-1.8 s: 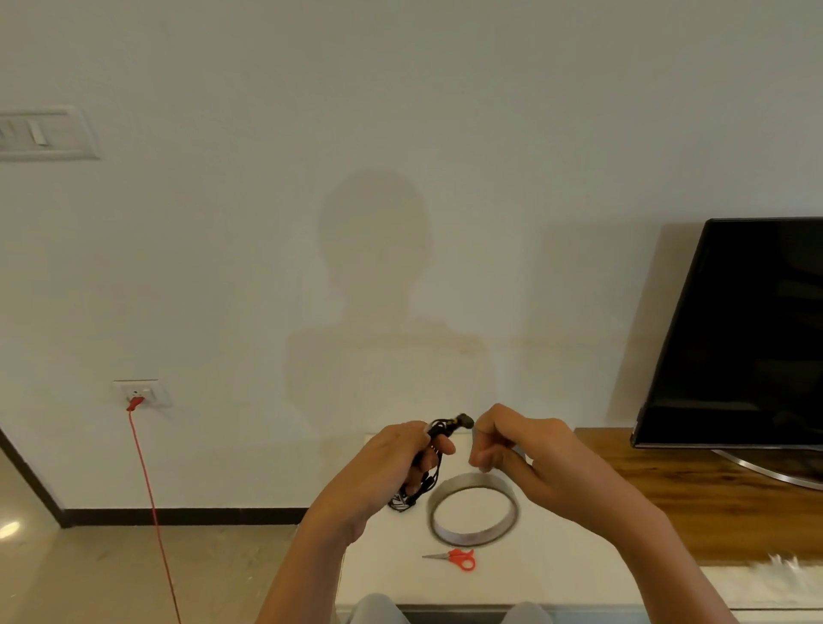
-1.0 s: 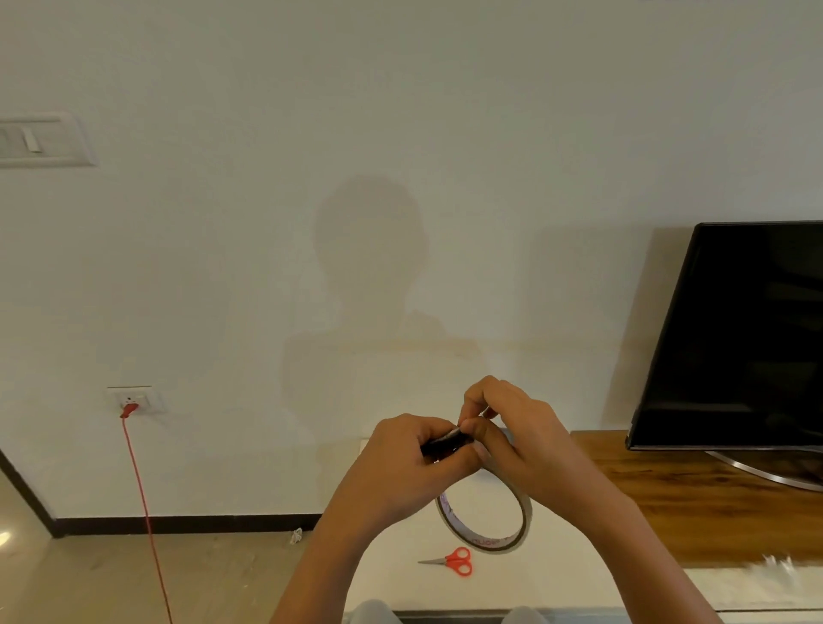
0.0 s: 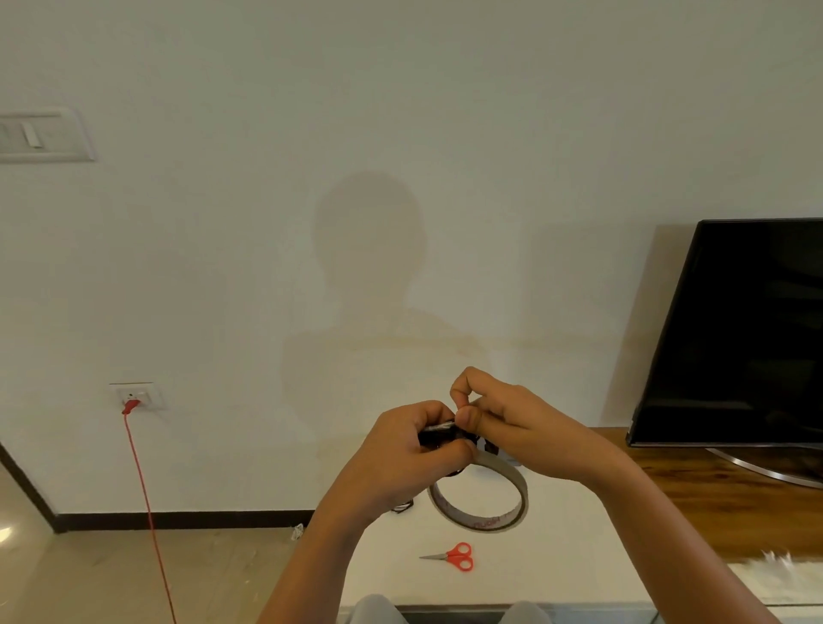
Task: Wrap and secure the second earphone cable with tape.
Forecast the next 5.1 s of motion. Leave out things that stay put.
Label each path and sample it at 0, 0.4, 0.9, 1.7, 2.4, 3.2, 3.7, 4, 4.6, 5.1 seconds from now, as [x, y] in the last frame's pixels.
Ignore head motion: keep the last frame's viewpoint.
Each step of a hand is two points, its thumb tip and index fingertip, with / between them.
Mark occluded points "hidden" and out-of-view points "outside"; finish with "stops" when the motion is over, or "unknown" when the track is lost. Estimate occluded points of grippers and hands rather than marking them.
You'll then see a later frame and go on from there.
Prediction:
black earphones: [449, 437] [457, 449] [465, 450] [462, 462] [434, 454] [413, 449] [401, 460] [405, 489] [416, 505] [414, 503]
roll of tape: [478, 490] [470, 517] [460, 504] [474, 499] [463, 486] [448, 486] [453, 485] [456, 497] [445, 497] [445, 497]
left hand: [473, 446]/[468, 441] [471, 468]/[456, 462] [462, 442]/[451, 435] [465, 428]/[467, 453] [418, 431]/[433, 448] [399, 448]/[412, 453] [403, 466]/[406, 465] [413, 498]/[412, 495] [424, 506]/[424, 510] [420, 504]/[419, 510]
right hand: [453, 405]/[455, 414] [454, 409]/[459, 431] [454, 423]/[456, 448] [448, 408]/[447, 421] [465, 458]/[475, 450] [437, 522]/[436, 498] [434, 490]/[438, 482] [439, 510]/[442, 506] [457, 546]/[459, 536] [453, 550]/[459, 542]

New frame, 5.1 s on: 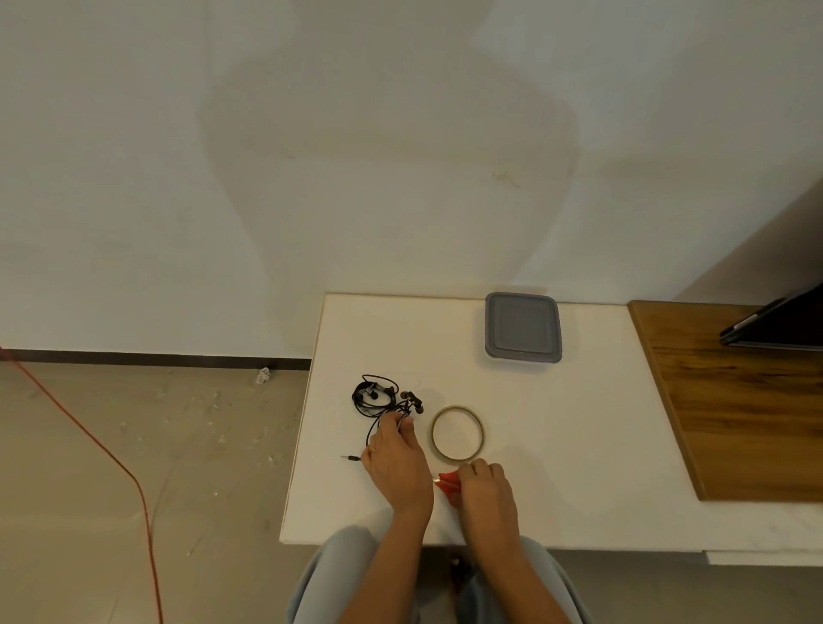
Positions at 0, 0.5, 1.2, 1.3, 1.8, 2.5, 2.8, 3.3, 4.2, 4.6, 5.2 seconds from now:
black earphones: [396, 414] [385, 422] [382, 429] [381, 429] [383, 428] [379, 428] [381, 415] [416, 391] [456, 502] [499, 589] [501, 539]
red-handled scissors: [446, 484] [434, 497] [415, 484] [414, 477] [415, 451] [411, 471] [424, 468] [432, 510] stops
left hand: [405, 418]/[403, 423] [390, 425]/[389, 427] [387, 427]/[388, 434] [386, 426]/[388, 434] [385, 425]/[385, 435] [372, 421]/[377, 431] [364, 406]/[374, 416] [390, 364]/[405, 376] [420, 447]/[442, 481] [438, 473]/[472, 517] [445, 483]/[498, 521]
right hand: [447, 477]/[456, 460] [431, 498]/[441, 479] [410, 493]/[402, 499] [407, 480]/[402, 493] [406, 443]/[395, 462] [404, 470]/[404, 483] [433, 483]/[432, 476] [434, 401]/[431, 362] [464, 558]/[466, 525] [569, 557]/[632, 598] [520, 550]/[539, 558]

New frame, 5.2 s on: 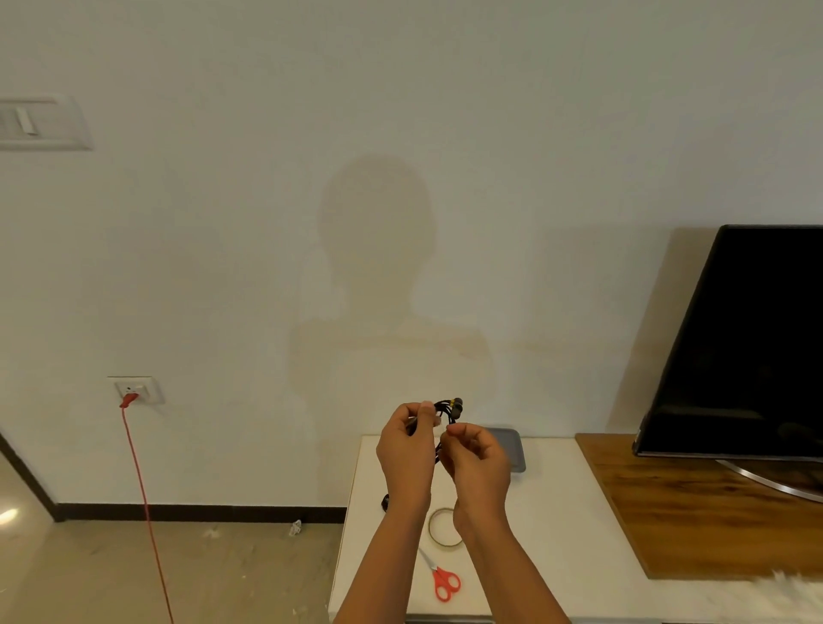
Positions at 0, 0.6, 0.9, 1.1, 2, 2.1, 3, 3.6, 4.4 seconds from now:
black earphones: [438, 422] [441, 433] [446, 427] [446, 430] [456, 448] [456, 447] [448, 445] [455, 426] [458, 439]
left hand: [423, 401]/[435, 409] [434, 415]/[440, 417] [448, 427]/[449, 424] [458, 445]/[444, 427] [445, 428]/[449, 432] [447, 427]/[451, 432] [442, 424]/[448, 436] [450, 435]/[468, 428] [442, 448]/[447, 427]
right hand: [448, 439]/[449, 428] [447, 433]/[439, 423] [444, 428]/[439, 429] [442, 432]/[437, 435] [449, 431]/[444, 444] [449, 430]/[445, 443] [446, 434]/[440, 444] [460, 420]/[449, 423] [459, 436]/[452, 432]

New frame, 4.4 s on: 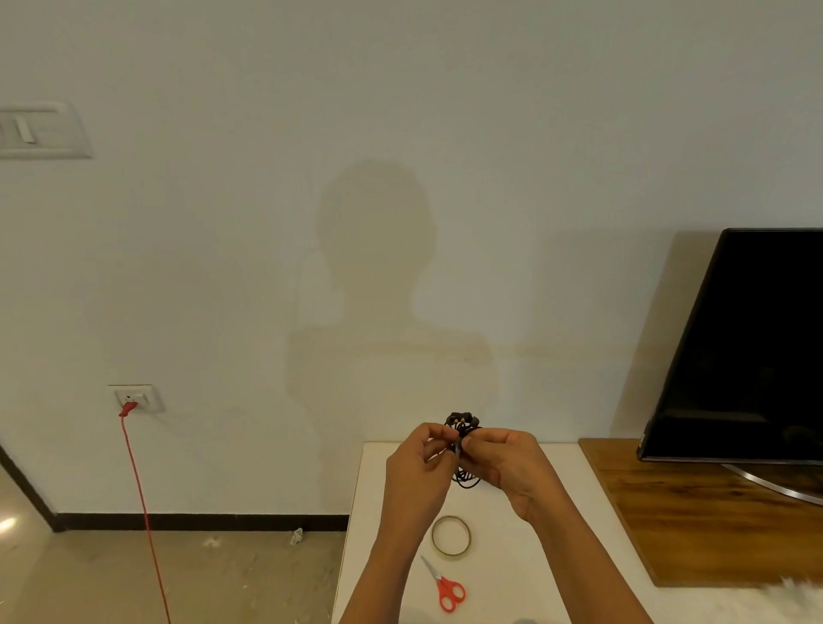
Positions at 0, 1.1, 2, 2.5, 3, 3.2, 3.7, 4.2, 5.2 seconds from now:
left hand: [447, 457]/[453, 435] [431, 450]/[439, 451] [438, 455]/[448, 452] [449, 462]/[454, 439] [451, 460]/[442, 435] [451, 462]/[446, 444] [454, 463]/[452, 435] [456, 459]/[461, 435] [446, 443]/[451, 445]
right hand: [464, 444]/[457, 440] [456, 448]/[447, 443] [452, 448]/[449, 448] [455, 456]/[444, 455] [453, 451]/[449, 454] [454, 451]/[448, 453] [457, 445]/[447, 438] stops

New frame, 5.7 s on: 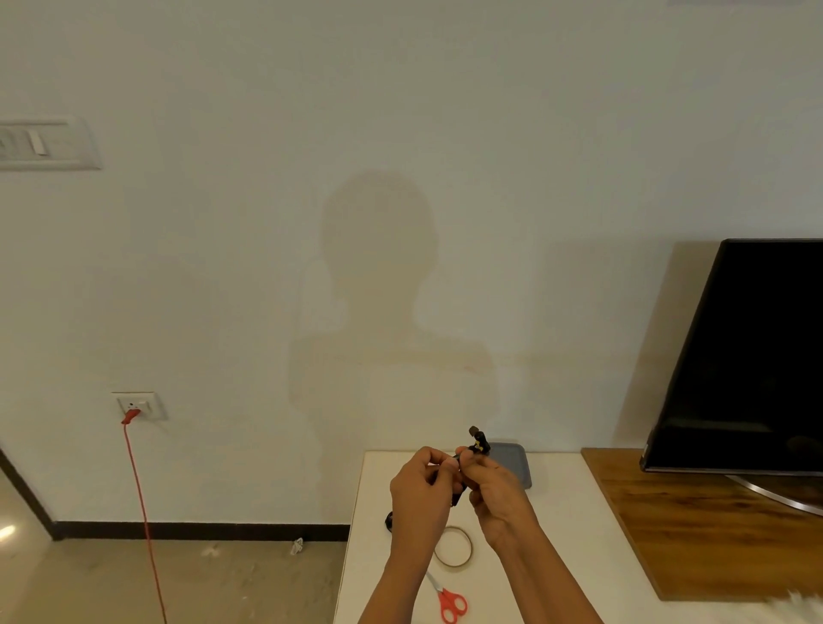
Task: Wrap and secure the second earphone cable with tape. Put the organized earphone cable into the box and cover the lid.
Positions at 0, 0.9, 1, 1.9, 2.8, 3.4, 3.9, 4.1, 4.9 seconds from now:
black earphones: [463, 461] [451, 482] [446, 486] [405, 528] [388, 552] [389, 551] [389, 551] [389, 551] [392, 538]
gray plastic lid: [509, 463] [509, 463] [509, 463] [509, 463] [509, 463] [502, 465] [482, 494] [474, 485] [542, 532]
clear plastic box: hidden hidden hidden [503, 480] [503, 480] [504, 478] [483, 504] [483, 494] [483, 494]
left hand: [448, 459]/[454, 470] [444, 464]/[447, 470] [435, 464]/[445, 469] [390, 521]/[392, 517] [370, 549]/[366, 556] [442, 515]/[442, 512] [450, 523]/[452, 511] [457, 530]/[457, 520] [402, 560]/[394, 547]
right hand: [457, 455]/[449, 454] [451, 473]/[438, 484] [453, 471]/[440, 481] [421, 523]/[414, 522] [397, 546]/[414, 533] [476, 486]/[485, 463] [465, 523]/[466, 505] [486, 492]/[486, 483] [536, 534]/[543, 523]

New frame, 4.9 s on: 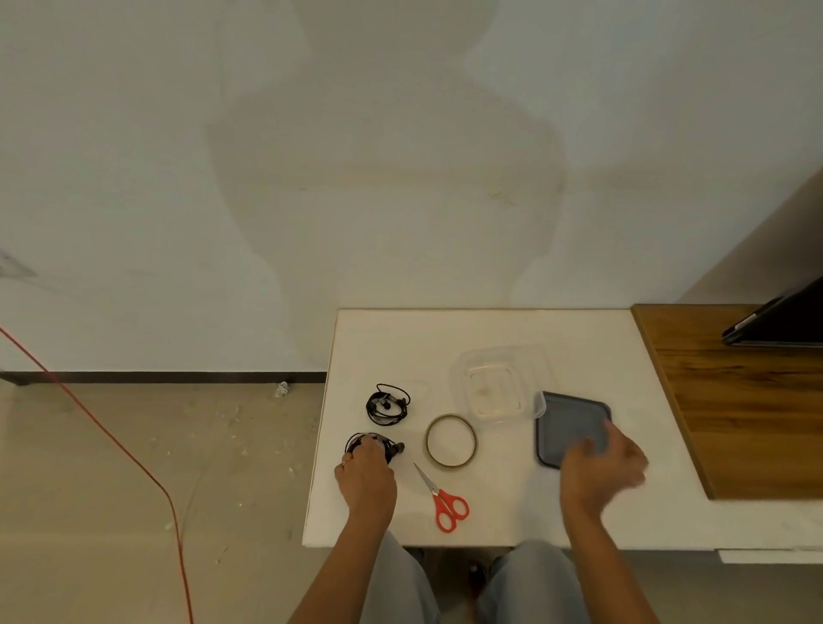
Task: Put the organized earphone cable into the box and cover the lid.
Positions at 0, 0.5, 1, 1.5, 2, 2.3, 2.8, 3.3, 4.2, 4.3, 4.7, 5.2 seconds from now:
black earphones: [373, 445] [447, 389] [496, 377] [490, 380] [490, 380] [490, 380] [490, 380] [490, 380] hidden hidden hidden hidden
black earphones: [388, 404] [388, 404] [400, 394] [398, 410] [487, 371] [487, 376] [482, 379] [487, 380] hidden hidden hidden hidden
gray plastic lid: [572, 431] [572, 431] [572, 431] [572, 431] [572, 431] [572, 431] [572, 431] [569, 430] [507, 368] [506, 370] [499, 376] [493, 382]
clear plastic box: [500, 385] [500, 385] [500, 385] [500, 385] [500, 385] [500, 385] [500, 385] [500, 385] [500, 405] [500, 408] [500, 417] [494, 420]
left hand: [388, 459]/[378, 442] [447, 425]/[456, 416] [400, 399]/[389, 383] [387, 411]/[377, 406] [469, 374]/[466, 357] [461, 392]/[459, 375] [469, 400]/[462, 375] [469, 407]/[456, 386] [466, 402]/[463, 386] [462, 399]/[462, 385] [454, 350]/[455, 372] [453, 353]/[455, 369]
right hand: [571, 439]/[581, 424] [464, 397]/[459, 395] [510, 379]/[511, 391] [418, 396]/[414, 392] [506, 369]/[502, 363] [495, 382]/[512, 365] [490, 388]/[480, 371] [574, 407]/[599, 388] [473, 375]/[491, 350] [473, 375]/[486, 354] [534, 345]/[538, 362] [528, 355]/[521, 372]

